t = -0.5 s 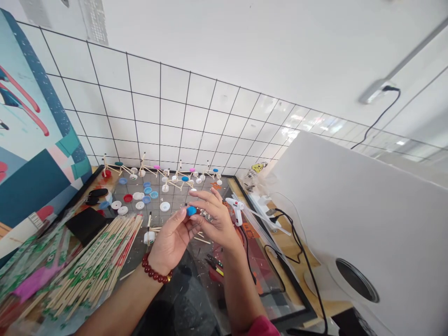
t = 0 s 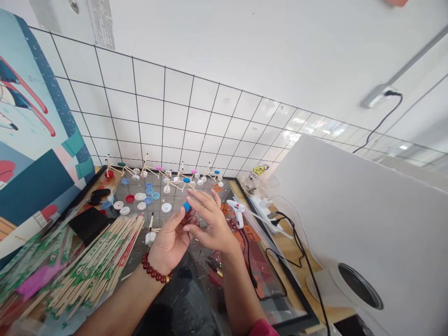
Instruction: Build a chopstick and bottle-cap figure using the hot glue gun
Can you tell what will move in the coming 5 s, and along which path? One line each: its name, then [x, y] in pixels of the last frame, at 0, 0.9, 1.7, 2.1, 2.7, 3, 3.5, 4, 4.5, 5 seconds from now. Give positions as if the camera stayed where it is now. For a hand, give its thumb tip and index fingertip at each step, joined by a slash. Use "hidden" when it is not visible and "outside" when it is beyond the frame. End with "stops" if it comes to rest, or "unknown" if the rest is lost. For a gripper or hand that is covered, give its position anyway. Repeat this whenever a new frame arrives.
small blue clay piece: [186, 206] [187, 206] [195, 214] stops
left hand: [185, 209]/[187, 207] [190, 206]/[187, 209] [193, 210]/[188, 211] [192, 211]/[186, 211] [193, 214]/[190, 212] [191, 208]/[189, 208] [192, 218]/[189, 212] [191, 218]/[188, 213] [186, 212]/[184, 208] [190, 210]/[187, 212]
right hand: [182, 228]/[184, 198] [183, 229]/[184, 197] [190, 220]/[188, 210] [190, 222]/[186, 212] [187, 223]/[187, 214] [190, 217]/[190, 210] [190, 221]/[188, 207] [188, 223]/[187, 208] [191, 217]/[191, 206] [189, 218]/[187, 209]

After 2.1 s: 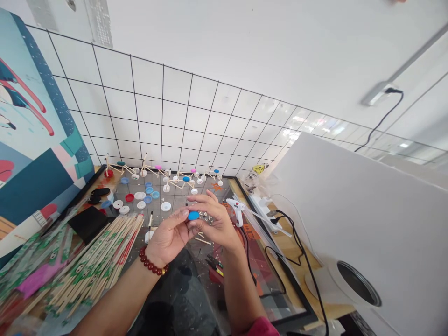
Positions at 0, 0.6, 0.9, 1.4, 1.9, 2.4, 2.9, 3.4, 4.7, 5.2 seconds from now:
right hand: [188, 221]/[184, 211] [185, 222]/[186, 212] [189, 216]/[189, 208] [188, 220]/[187, 206] [187, 222]/[186, 206] [190, 215]/[189, 205] [188, 216]/[186, 207] [187, 220]/[186, 207] [189, 214]/[188, 207] [194, 211]/[186, 208]

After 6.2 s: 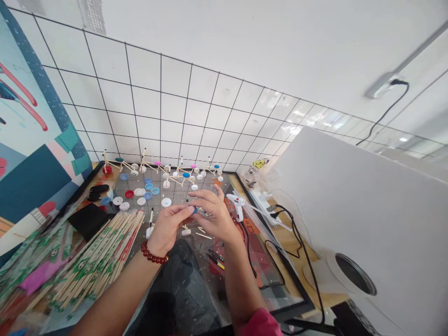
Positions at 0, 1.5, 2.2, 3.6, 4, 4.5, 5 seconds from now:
small blue clay piece: [193, 210] [193, 209] [194, 205] [191, 208] [153, 189] [155, 217] [180, 276]
left hand: [197, 207]/[194, 209] [192, 204]/[188, 205] [193, 209]/[189, 200] [200, 208]/[195, 210] [159, 189]/[157, 192] [166, 224]/[161, 218] [186, 277]/[185, 280]
right hand: [193, 211]/[187, 208] [190, 210]/[186, 204] [192, 209]/[187, 201] [191, 212]/[186, 204] [193, 207]/[192, 198] [212, 204]/[209, 197] [177, 295]/[181, 262]

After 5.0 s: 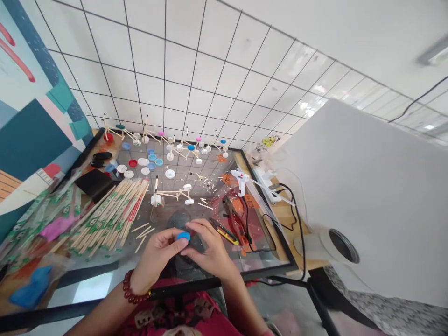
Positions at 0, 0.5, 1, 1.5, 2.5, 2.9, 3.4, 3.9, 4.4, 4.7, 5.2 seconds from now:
small blue clay piece: [183, 237] [191, 219] [185, 218] [190, 215] [188, 222] [187, 223] [190, 215] [190, 215] [187, 221] [188, 218] [189, 217]
left hand: [190, 238]/[189, 241] [196, 220]/[195, 223] [191, 220]/[190, 221] [186, 219]/[187, 211] [191, 227]/[192, 218] [190, 225]/[193, 220] [187, 221]/[186, 212] [187, 217]/[187, 214] [187, 216]/[181, 220] [184, 213]/[183, 215] [189, 220]/[187, 213]
right hand: [181, 252]/[185, 227] [189, 228]/[187, 207] [188, 225]/[183, 206] [189, 221]/[186, 206] [194, 222]/[188, 217] [195, 222]/[188, 220] [190, 218]/[190, 211] [190, 219]/[188, 212] [188, 223]/[182, 215] stops

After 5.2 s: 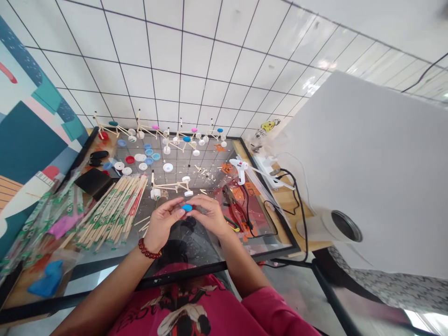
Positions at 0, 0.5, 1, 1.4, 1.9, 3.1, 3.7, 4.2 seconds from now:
left hand: [187, 209]/[185, 203] [191, 212]/[187, 210] [185, 205]/[184, 202] [184, 203]/[184, 203] [183, 203]/[180, 203] [181, 204]/[180, 203] [179, 203]/[178, 205] [178, 201]/[179, 203]

